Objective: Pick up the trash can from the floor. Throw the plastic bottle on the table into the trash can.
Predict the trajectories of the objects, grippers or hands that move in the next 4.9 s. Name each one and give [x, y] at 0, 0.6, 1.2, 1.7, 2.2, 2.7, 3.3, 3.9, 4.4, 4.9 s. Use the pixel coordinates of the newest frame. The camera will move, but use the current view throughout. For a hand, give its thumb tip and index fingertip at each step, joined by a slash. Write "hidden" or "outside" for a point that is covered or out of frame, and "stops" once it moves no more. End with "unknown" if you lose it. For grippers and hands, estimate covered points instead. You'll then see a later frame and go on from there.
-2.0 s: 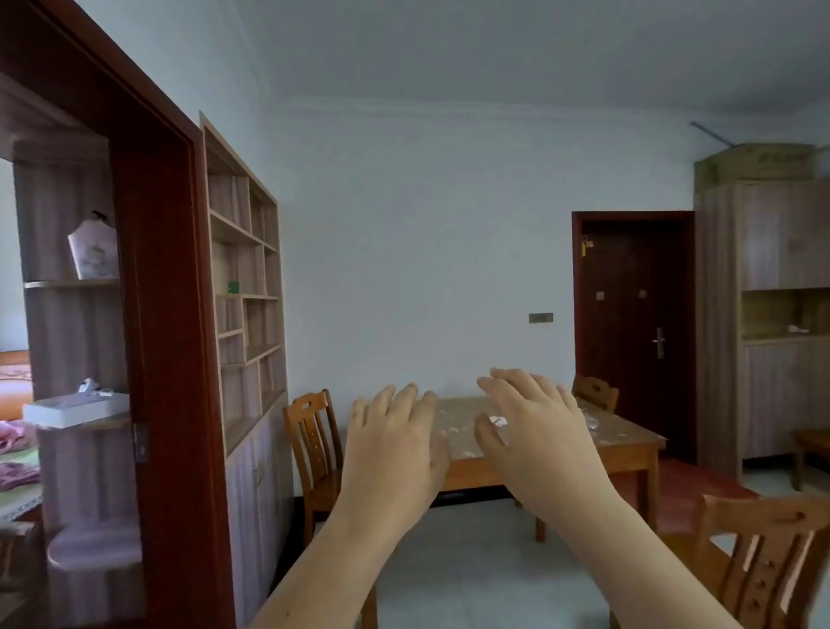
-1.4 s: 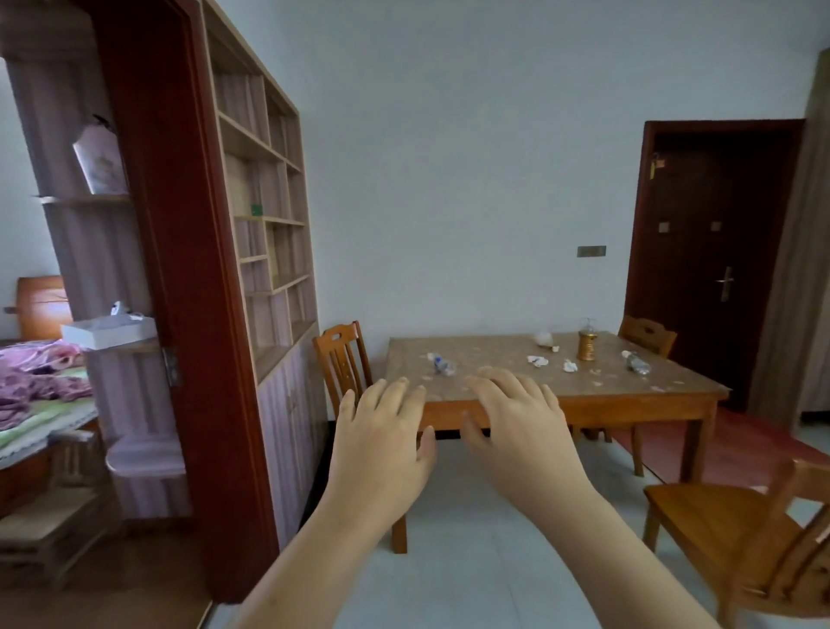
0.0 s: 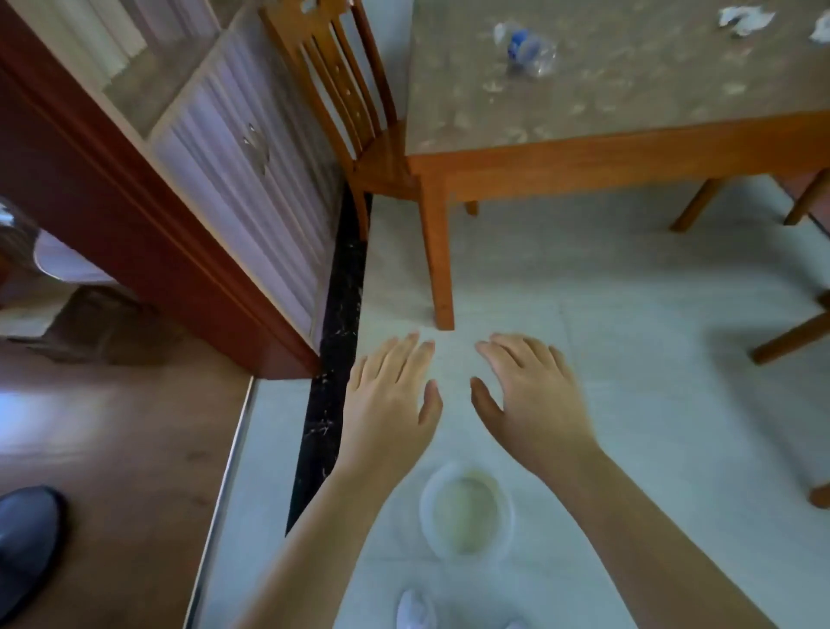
translucent plastic bucket (trash can): [467, 514] [467, 514] [467, 514] [464, 502] [462, 464] [454, 387] [404, 286] hidden outside outside
left hand: [431, 381]/[426, 349] [429, 476]/[429, 458] [425, 506]/[417, 490] [422, 509]/[424, 496] [414, 469]/[419, 453] [390, 373]/[391, 359] [270, 217]/[278, 196] outside [175, 25]/outside outside
right hand: [475, 382]/[481, 351] [478, 481]/[486, 465] [499, 516]/[512, 495] [505, 521]/[513, 504] [518, 474]/[519, 455] [539, 373]/[533, 352] [610, 215]/[569, 176] outside outside outside

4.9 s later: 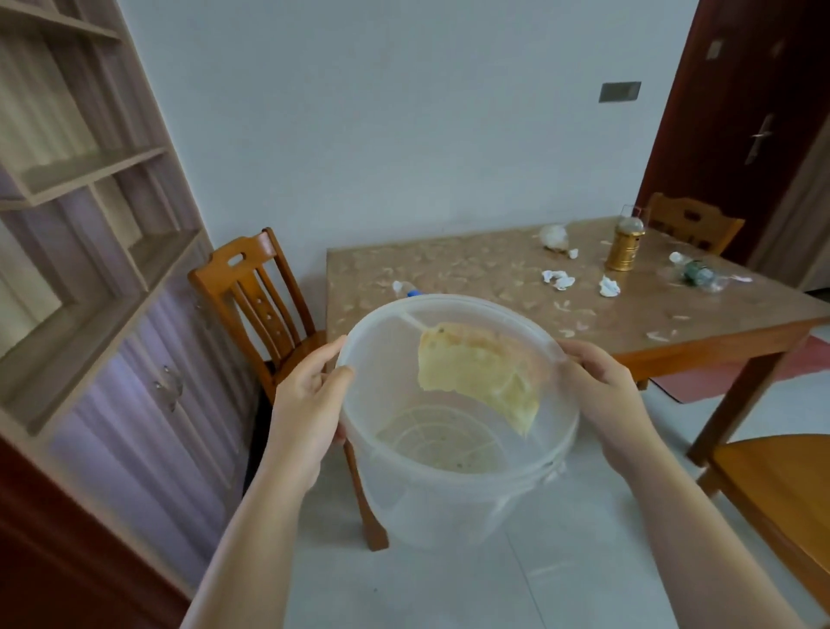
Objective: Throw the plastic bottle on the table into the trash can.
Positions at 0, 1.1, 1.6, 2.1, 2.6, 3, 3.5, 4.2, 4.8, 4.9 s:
translucent plastic bucket (trash can): [456, 415] [338, 254] [330, 249] [337, 239] [344, 239] [345, 240] [341, 243] [338, 248] [341, 243] [341, 240]
clear bottle with blue label: [409, 291] [409, 291] [409, 291] [409, 291] [417, 296] [421, 295] [414, 261] [375, 233] [365, 250] [367, 252]
left hand: [347, 362]/[343, 328] [286, 237]/[284, 218] [288, 235]/[286, 216] [302, 232]/[302, 215] [311, 231]/[311, 214] [312, 231]/[308, 215] [307, 232]/[303, 216] [306, 237]/[299, 222] [311, 235]/[306, 219] [313, 233]/[308, 216]
right hand: [558, 361]/[542, 341] [394, 246]/[392, 236] [378, 242]/[376, 237] [407, 272]/[411, 268] [419, 309]/[431, 300] [421, 309]/[436, 297] [417, 277]/[431, 263] [394, 249]/[399, 229] [375, 246]/[378, 228] [376, 247]/[379, 228]

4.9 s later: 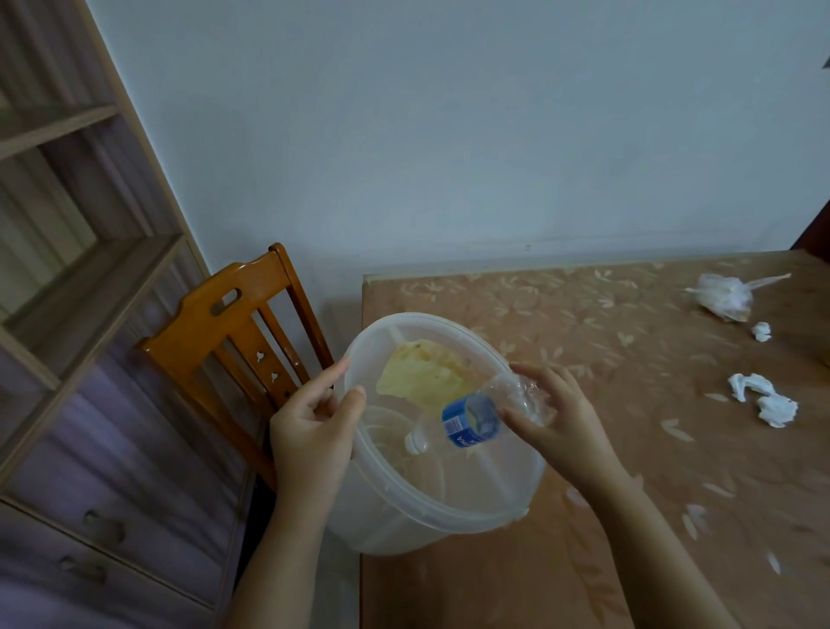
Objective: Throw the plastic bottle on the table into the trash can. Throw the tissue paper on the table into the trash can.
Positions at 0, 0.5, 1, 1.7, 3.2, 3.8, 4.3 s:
translucent plastic bucket (trash can): [431, 432] [426, 442] [407, 443] [461, 541] outside outside outside
clear bottle with blue label: [475, 418] [474, 419] [462, 428] [417, 561] outside outside outside
left hand: [357, 389]/[349, 354] [342, 395]/[332, 360] [311, 396]/[305, 367] [348, 455]/[351, 425] outside outside outside
right hand: [497, 412]/[506, 365] [504, 416]/[534, 353] [545, 392]/[539, 368] [587, 483]/[579, 457] outside outside outside

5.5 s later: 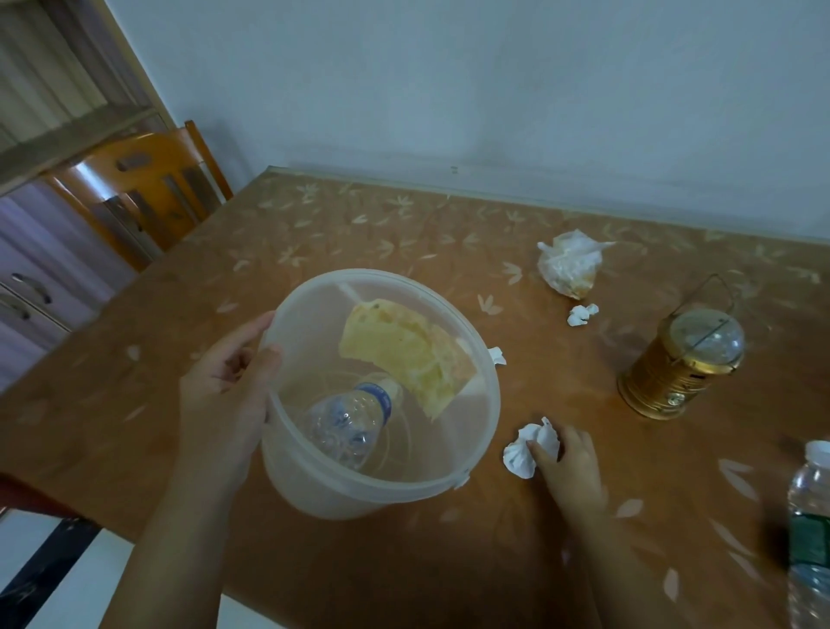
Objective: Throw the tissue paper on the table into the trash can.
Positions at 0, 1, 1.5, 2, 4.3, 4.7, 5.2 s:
translucent plastic bucket (trash can): [379, 392] [353, 371] [314, 336] [278, 304] [269, 337] [214, 325] [227, 302]
clear bottle with blue label: [353, 419] [325, 393] [291, 353] [259, 317] [254, 349] [199, 339] [209, 318]
large crumpled white tissue: [530, 447] [527, 366] [388, 340] [293, 339] [292, 374] [231, 360] [233, 342]
balled-up white tissue: [464, 384] [464, 384] [464, 384] [464, 384] [426, 312] [320, 307] [231, 320]
left hand: [270, 342]/[270, 308] [268, 315]/[260, 278] unknown
right hand: [531, 436]/[544, 421] [556, 368]/[557, 362] [418, 323]/[414, 312] [452, 330]/[453, 322] [421, 301]/[412, 283] [307, 294]/[304, 278] [384, 330]/[396, 315]

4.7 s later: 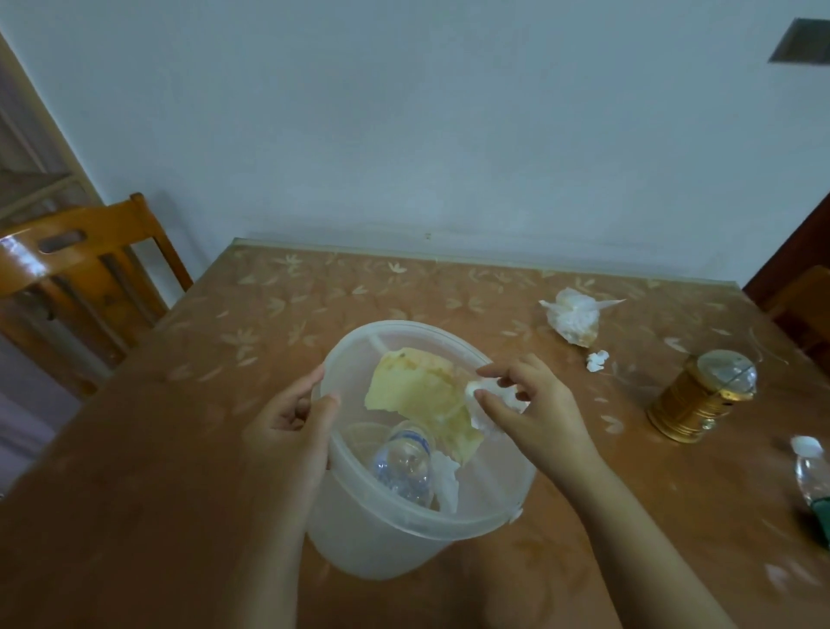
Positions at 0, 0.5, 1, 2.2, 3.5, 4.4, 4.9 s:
translucent plastic bucket (trash can): [418, 445] [401, 415] [449, 366] [463, 373] [476, 499] outside outside
clear bottle with blue label: [405, 464] [385, 436] [438, 385] [468, 399] [469, 533] outside outside
large crumpled white tissue: [445, 480] [417, 457] [467, 401] hidden [516, 556] outside outside
balled-up white tissue: [493, 403] [418, 435] [465, 384] [483, 389] hidden outside outside
twisted white tissue: [532, 413] [532, 413] [532, 413] [518, 420] [527, 459] [686, 603] [808, 612]
left hand: [330, 394]/[325, 361] [327, 372]/[320, 336] [380, 338]/[384, 305] [396, 347]/[387, 319] [377, 424]/[378, 394] [592, 516]/[613, 500] [718, 574]/[737, 538]
right hand: [476, 392]/[475, 377] [520, 412]/[522, 395] [549, 405]/[558, 393] [534, 423]/[538, 417] [555, 479]/[565, 450] outside outside

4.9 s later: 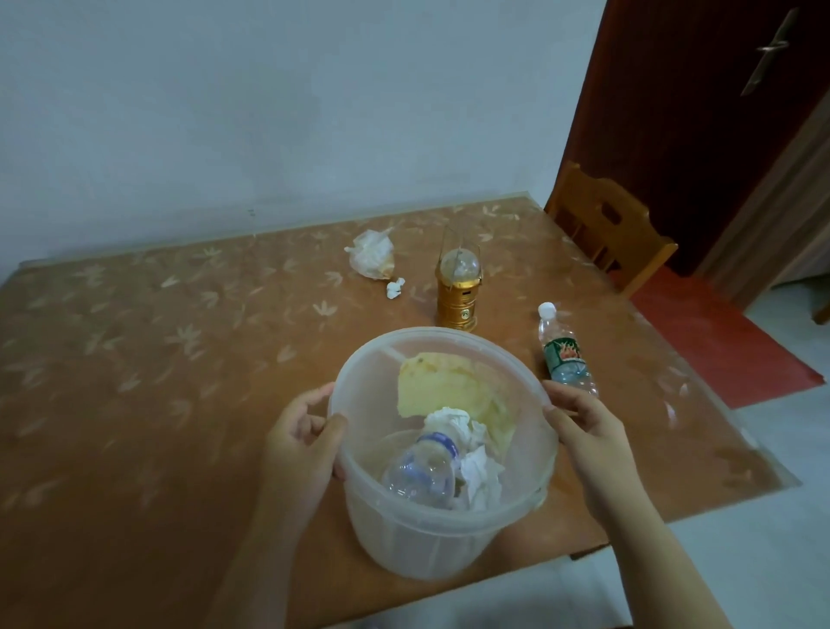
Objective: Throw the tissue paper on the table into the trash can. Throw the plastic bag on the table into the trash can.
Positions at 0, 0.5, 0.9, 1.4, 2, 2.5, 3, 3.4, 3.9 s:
translucent plastic bucket (trash can): [441, 449] [404, 364] [412, 345] [420, 334] [437, 340] [435, 347] [371, 360] [351, 354] [349, 356]
clear bottle with blue label: [423, 472] [391, 380] [401, 360] [410, 350] [426, 355] [425, 360] [359, 369] [337, 368] [331, 379]
clear bottle with green label: [564, 353] [564, 353] [564, 353] [560, 348] [578, 357] [569, 344] [505, 299] [442, 315] [394, 329]
large crumpled white tissue: [480, 480] [433, 387] [436, 367] [446, 355] [462, 361] [461, 367] [401, 378] [376, 377] [369, 385]
balled-up white tissue: [475, 436] [430, 354] [432, 335] [440, 328] [455, 334] [456, 341] [401, 352] [374, 347] [370, 353]
twisted white tissue: [447, 425] [408, 346] [409, 329] [416, 324] [430, 330] [430, 335] [375, 345] [350, 340] [345, 343]
left hand: [338, 417]/[339, 386] [323, 335]/[322, 304] [337, 315]/[336, 285] [343, 308]/[342, 279] [358, 314]/[360, 283] [359, 316]/[358, 283] [286, 316]/[281, 283] [265, 315]/[258, 282] [262, 323]/[255, 289]
right hand: [543, 406]/[541, 383] [495, 334]/[494, 317] [498, 321]/[494, 309] [541, 357]/[560, 338] [573, 383]/[591, 354] [569, 360]/[590, 338] [515, 327]/[529, 289] [469, 335]/[462, 291] [408, 322]/[409, 278]

